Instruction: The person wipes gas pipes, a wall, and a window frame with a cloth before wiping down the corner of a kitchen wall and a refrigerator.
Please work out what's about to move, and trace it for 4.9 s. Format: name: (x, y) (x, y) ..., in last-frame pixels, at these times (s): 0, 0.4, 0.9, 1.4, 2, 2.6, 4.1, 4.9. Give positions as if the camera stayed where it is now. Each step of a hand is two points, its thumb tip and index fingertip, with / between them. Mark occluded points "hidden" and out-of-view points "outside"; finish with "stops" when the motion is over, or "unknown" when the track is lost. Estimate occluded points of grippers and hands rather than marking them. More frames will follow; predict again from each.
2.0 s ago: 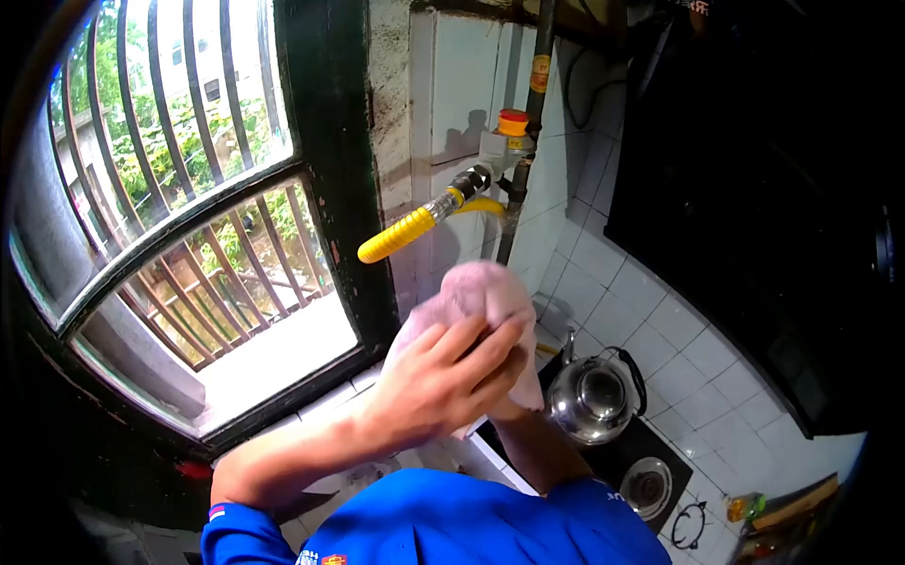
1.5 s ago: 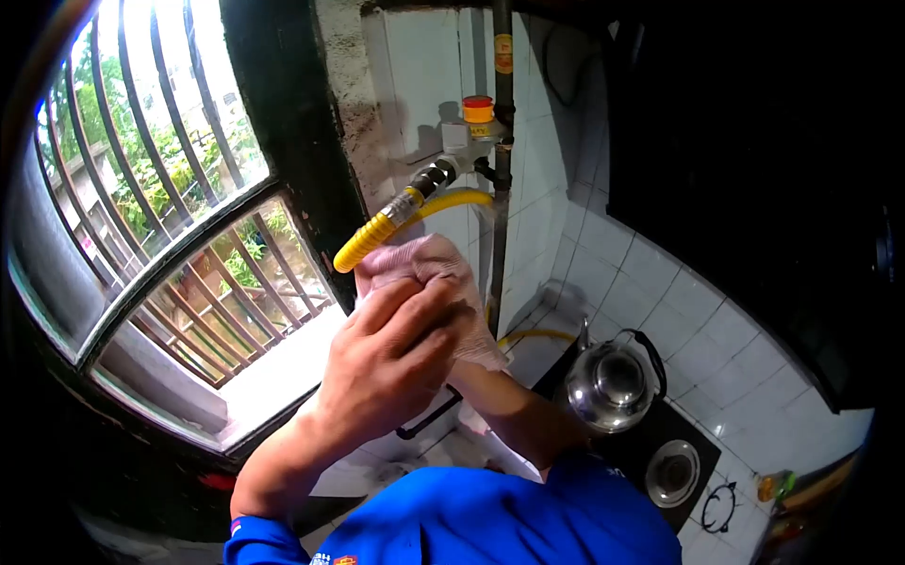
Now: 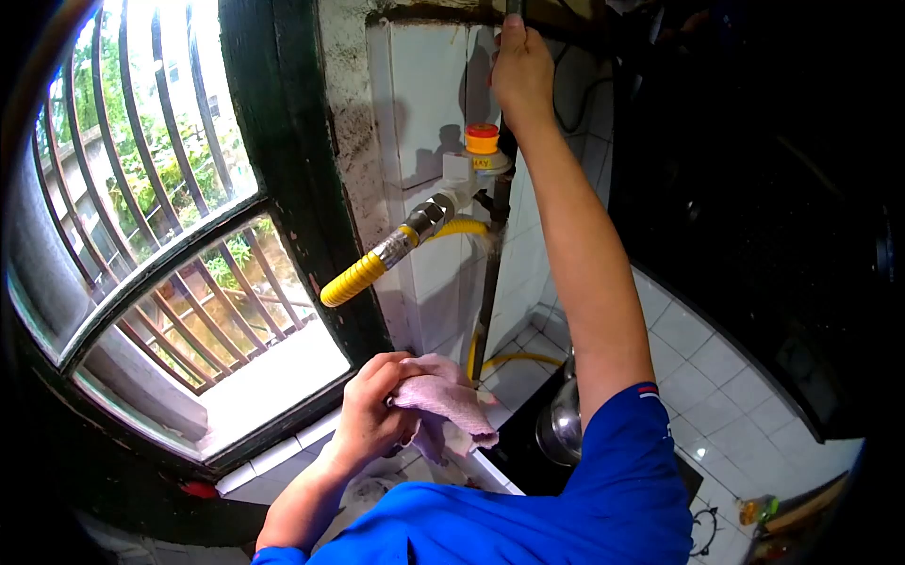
pink cleaning cloth: (441, 403) (444, 398) (448, 369) (556, 258) (552, 195) (450, 268) (380, 319) (444, 271)
left hand: (411, 401)/(419, 372) (412, 396)/(423, 367) (419, 357)/(413, 321) (532, 334)/(541, 280) (546, 282)/(534, 224) (444, 365)/(433, 334) (374, 396)/(366, 382) (433, 318)/(428, 295)
right hand: (512, 20)/(497, 45) (504, 18)/(533, 17) (500, 381)/(500, 382) (530, 272)/(538, 250) (538, 212)/(536, 199) (422, 306)/(408, 289) (347, 393)/(334, 322) (416, 278)/(410, 282)

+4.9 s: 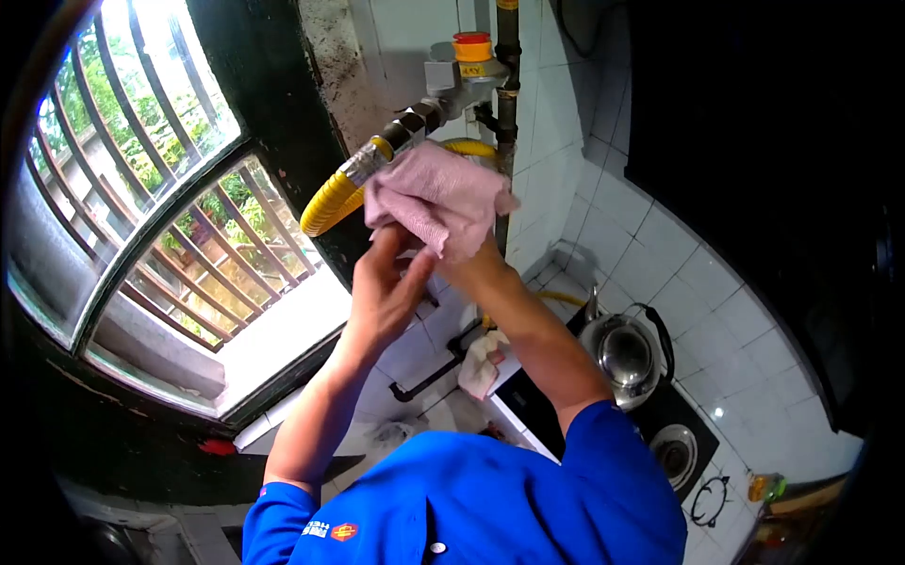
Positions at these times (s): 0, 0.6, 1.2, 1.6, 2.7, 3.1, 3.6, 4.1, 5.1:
pink cleaning cloth: (438, 195) (493, 174) (525, 266) (509, 234) (540, 134) (551, 141) (556, 134) (540, 142) (536, 196)
left hand: (430, 248)/(425, 223) (455, 258)/(435, 223) (524, 339)/(532, 311) (503, 314)/(504, 294) (469, 305)/(467, 292) (470, 304)/(469, 289) (468, 307)/(468, 292) (493, 275)/(492, 255) (516, 259)/(503, 222)
right hand: (403, 202)/(398, 207) (457, 187)/(470, 154) (536, 260)/(535, 246) (510, 221)/(500, 207) (541, 92)/(568, 69) (559, 86)/(562, 86) (543, 88)/(560, 82) (500, 147)/(526, 114) (538, 152)/(558, 145)

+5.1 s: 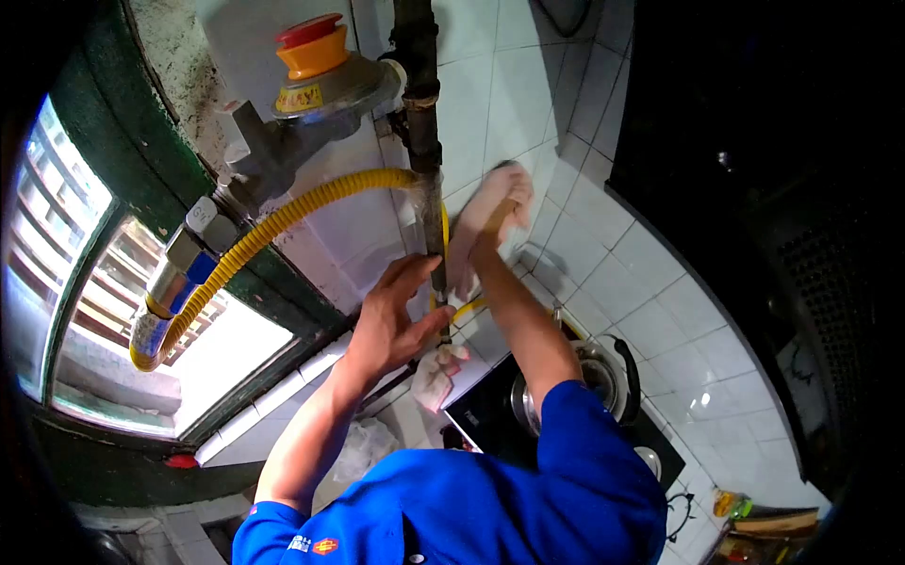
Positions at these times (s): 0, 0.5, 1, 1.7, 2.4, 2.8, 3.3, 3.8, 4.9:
pink cleaning cloth: (488, 215) (487, 183) (423, 290) (359, 238) (389, 263) (390, 272) (398, 295) (401, 317) (388, 341)
left hand: (447, 313)/(435, 263) (441, 316)/(435, 267) (382, 344)/(376, 306) (341, 377)/(341, 351) (350, 377)/(353, 358) (340, 374)/(347, 358) (338, 386)/(343, 370) (341, 405)/(346, 393) (352, 420)/(359, 411)
right hand: (494, 160)/(522, 150) (447, 193)/(471, 151) (389, 329)/(385, 289) (298, 240)/(321, 186) (362, 253)/(392, 217) (364, 256)/(401, 223) (384, 275)/(409, 256) (390, 292)/(389, 285) (382, 342)/(398, 330)

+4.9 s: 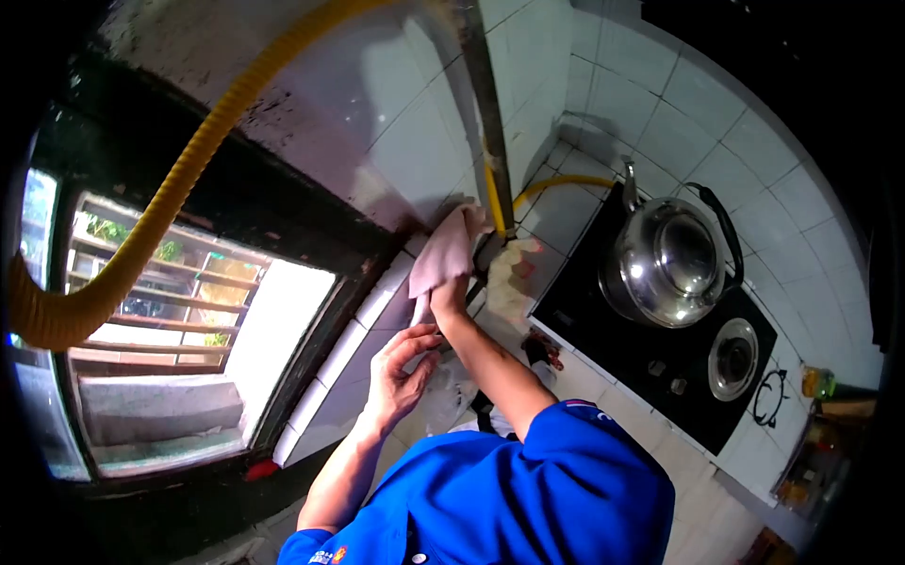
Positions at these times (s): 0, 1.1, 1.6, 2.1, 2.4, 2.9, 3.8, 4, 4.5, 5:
pink cleaning cloth: (447, 254) (521, 92) (539, 120) (551, 124) (540, 142) (513, 191) (463, 287) (466, 260) (444, 281) (416, 293)
left hand: (433, 357)/(439, 342) (508, 257)/(512, 243) (509, 263)/(513, 249) (514, 269)/(517, 256) (515, 275)/(520, 260) (514, 294)/(521, 279) (442, 363)/(446, 352) (433, 360)/(438, 348) (422, 366)/(425, 355) (392, 395)/(394, 385)
right hand: (440, 257)/(454, 239) (507, 110)/(511, 78) (556, 83)/(560, 79) (550, 112)/(562, 98) (559, 118)/(552, 109) (506, 156)/(497, 157) (426, 279)/(441, 264) (455, 246)/(453, 244) (417, 278)/(433, 266) (397, 304)/(407, 285)

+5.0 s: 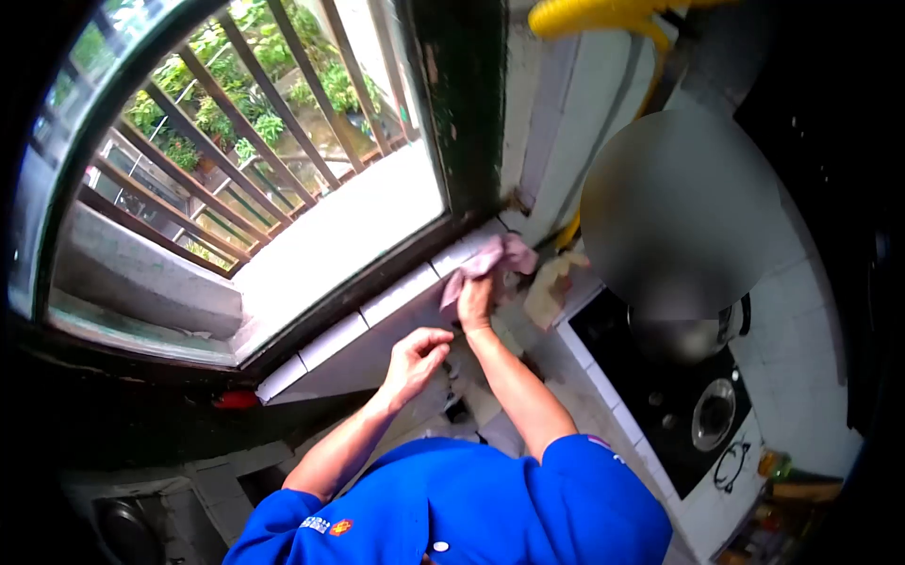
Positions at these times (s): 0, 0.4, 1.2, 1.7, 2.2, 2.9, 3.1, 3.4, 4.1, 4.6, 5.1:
pink cleaning cloth: (485, 264) (468, 263) (270, 1) hidden hidden hidden hidden hidden hidden hidden hidden
left hand: (445, 349)/(449, 340) (419, 343)/(422, 333) (315, 264)/(286, 232) unknown
right hand: (466, 268)/(476, 255) (442, 284)/(468, 253) (151, 54)/outside unknown

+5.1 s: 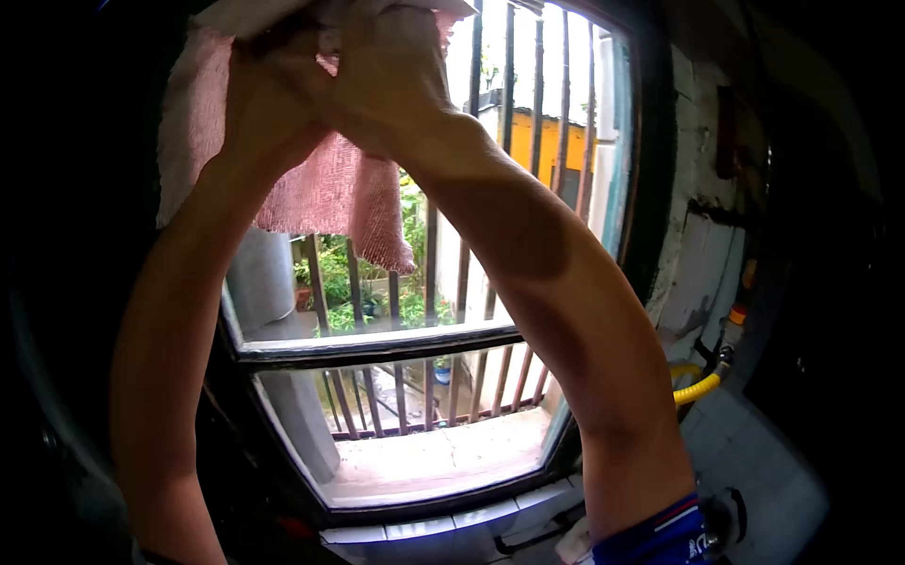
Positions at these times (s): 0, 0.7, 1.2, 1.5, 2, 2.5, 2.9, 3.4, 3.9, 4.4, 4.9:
pink cleaning cloth: (311, 120) (383, 145) (407, 159) (524, 183) (353, 180) (446, 227) (446, 218) (363, 242) (393, 267) (492, 259) (497, 234)
left hand: (345, 70)/(337, 29) (382, 96)/(387, 72) (430, 110)/(410, 98) (568, 156)/(568, 118) (352, 144)/(340, 108) (480, 240)/(488, 195) (503, 213)/(516, 171) (395, 238)/(406, 190) (417, 245)/(427, 196) (514, 242)/(523, 208) (510, 233)/(513, 207)
right hand: (287, 55)/outside (364, 81)/(403, 50) (411, 100)/(441, 76) (558, 162)/(585, 154) (314, 147)/(362, 96) (457, 246)/(484, 216) (466, 229)/(507, 206) (378, 254)/(407, 211) (413, 278)/(439, 207) (507, 261)/(533, 220) (508, 229)/(538, 188)

